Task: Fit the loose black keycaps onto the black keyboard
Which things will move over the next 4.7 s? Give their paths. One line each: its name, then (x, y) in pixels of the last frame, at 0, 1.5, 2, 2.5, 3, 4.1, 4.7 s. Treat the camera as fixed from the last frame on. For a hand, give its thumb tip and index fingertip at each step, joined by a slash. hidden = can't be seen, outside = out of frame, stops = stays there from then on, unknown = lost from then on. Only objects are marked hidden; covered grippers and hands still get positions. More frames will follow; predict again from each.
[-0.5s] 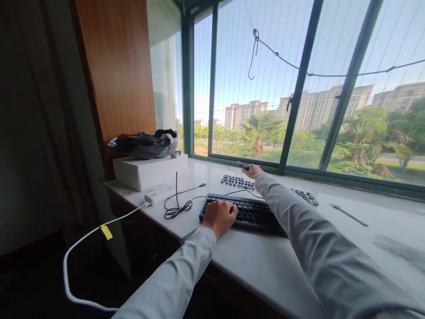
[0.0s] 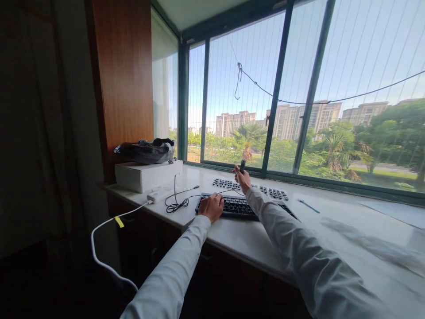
black-handled keycap puller: hidden (239, 181) (230, 181) (236, 179) (242, 177) (224, 190) (223, 194)
left hand: (224, 199)/(223, 201) (224, 203)/(226, 201) (225, 204)/(225, 201) (225, 203)/(223, 199) (221, 199)/(220, 196) (215, 197)/(217, 192) (216, 196)/(217, 191)

